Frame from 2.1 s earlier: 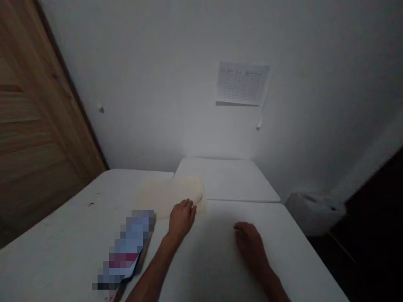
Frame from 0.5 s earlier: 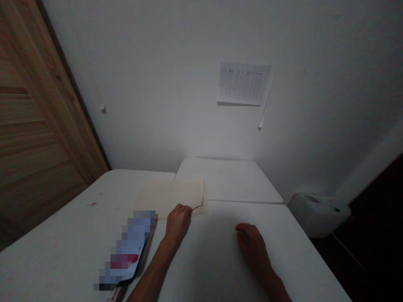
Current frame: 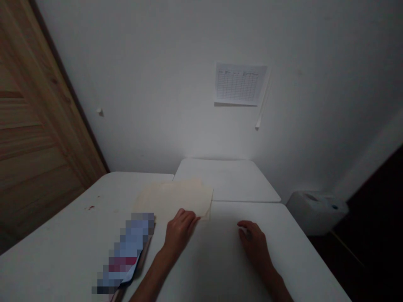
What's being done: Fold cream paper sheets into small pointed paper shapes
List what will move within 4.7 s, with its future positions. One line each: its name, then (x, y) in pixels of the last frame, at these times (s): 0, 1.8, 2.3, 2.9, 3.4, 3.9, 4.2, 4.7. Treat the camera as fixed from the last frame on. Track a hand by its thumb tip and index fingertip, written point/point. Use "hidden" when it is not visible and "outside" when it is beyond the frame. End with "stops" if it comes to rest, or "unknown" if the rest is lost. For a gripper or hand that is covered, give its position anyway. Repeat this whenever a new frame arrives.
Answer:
cream paper sheet: (179, 202) (244, 253) (236, 253) (226, 262) (225, 253) (220, 254) (222, 257) (225, 264)
left hand: (198, 218)/(197, 221) (192, 207)/(187, 200) (209, 240)/(211, 227) (204, 251)/(209, 237) (201, 235)/(199, 236) (199, 231)/(196, 234) (197, 232)/(195, 233) (194, 233)/(199, 234)
right hand: (242, 230)/(238, 225) (270, 269)/(286, 255) (255, 270)/(273, 253) (241, 235)/(244, 222) (244, 229)/(247, 223) (239, 235)/(238, 233) (241, 235)/(242, 238) (249, 225)/(242, 228)

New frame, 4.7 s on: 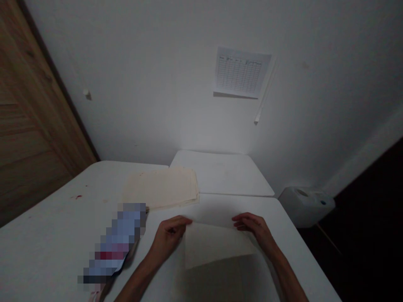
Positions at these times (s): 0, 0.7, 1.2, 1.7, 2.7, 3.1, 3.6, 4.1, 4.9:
cream paper sheet: (217, 255) (207, 251) (205, 239) (205, 249) (210, 250) (212, 251) (212, 252) (213, 254) (214, 256)
left hand: (187, 224)/(192, 225) (183, 216)/(187, 212) (196, 224)/(194, 228) (198, 228)/(197, 235) (198, 227)/(195, 237) (200, 227)/(197, 239) (195, 222)/(192, 229) stops
right hand: (243, 218)/(235, 220) (213, 230)/(210, 223) (215, 221)/(220, 211) stops

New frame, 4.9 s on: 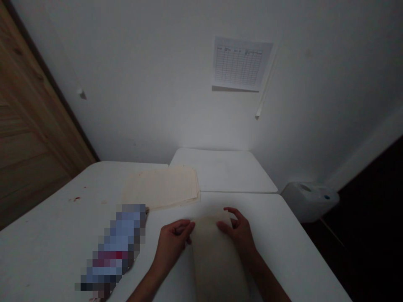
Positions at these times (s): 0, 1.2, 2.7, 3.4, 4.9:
cream paper sheet: (217, 256) (216, 257) (212, 258) (213, 256) (212, 243)
left hand: (197, 223)/(196, 225) (196, 223)/(195, 228) (195, 222)/(194, 229) (199, 227)/(197, 234) (197, 226)/(194, 234)
right hand: (219, 222)/(224, 210) (222, 221)/(222, 212) (225, 218)/(223, 220) (228, 215)/(227, 217) (229, 214)/(228, 217)

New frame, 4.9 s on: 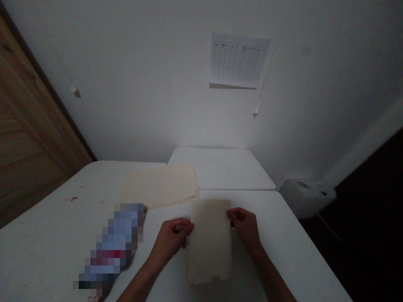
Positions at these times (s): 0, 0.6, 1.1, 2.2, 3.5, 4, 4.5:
cream paper sheet: (210, 240) (208, 233) (206, 228) (211, 218) (208, 214) (205, 211) (204, 208)
right hand: (227, 211)/(226, 214) (225, 212)/(223, 215) (224, 214)/(221, 218) (227, 211)/(223, 214) (226, 212)/(221, 216) (224, 214)/(220, 219) (222, 216)/(220, 223)

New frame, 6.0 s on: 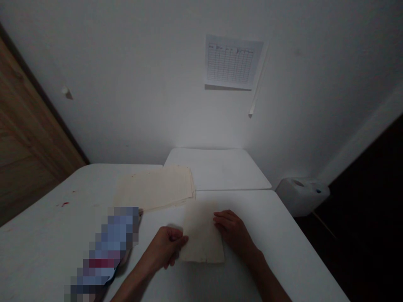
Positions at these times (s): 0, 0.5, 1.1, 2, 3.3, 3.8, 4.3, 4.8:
cream paper sheet: (202, 231) (200, 233) (201, 233) (198, 237) (202, 240) (206, 243) (206, 245) (206, 246)
left hand: (192, 236)/(179, 250) (180, 236)/(180, 236) (189, 267)/(198, 255) (211, 282)/(220, 265) (217, 290)/(223, 270) (207, 237)/(212, 222) (203, 252)/(204, 222) (194, 284)/(204, 244)
right hand: (217, 223)/(211, 222) (216, 241)/(214, 228) (218, 273)/(215, 226) (217, 253)/(217, 229) (217, 223)/(213, 221) (220, 236)/(216, 225) (222, 235)/(218, 212) (220, 263)/(218, 219)

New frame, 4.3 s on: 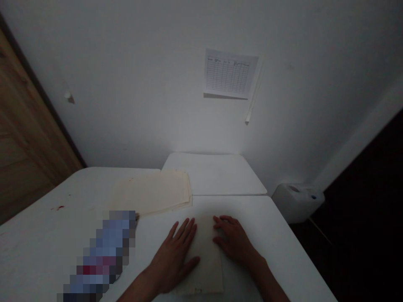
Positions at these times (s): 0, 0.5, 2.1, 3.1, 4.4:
cream paper sheet: (201, 251) (201, 252) (198, 254) (195, 252) (201, 234)
left hand: (198, 258)/(200, 227) (188, 290)/(200, 249) (175, 283)/(186, 272) (183, 225)/(185, 213) (189, 229)/(190, 228)
right hand: (217, 240)/(214, 217) (215, 269)/(214, 225) (221, 282)/(213, 252) (212, 223)/(215, 210) (213, 231)/(212, 230)

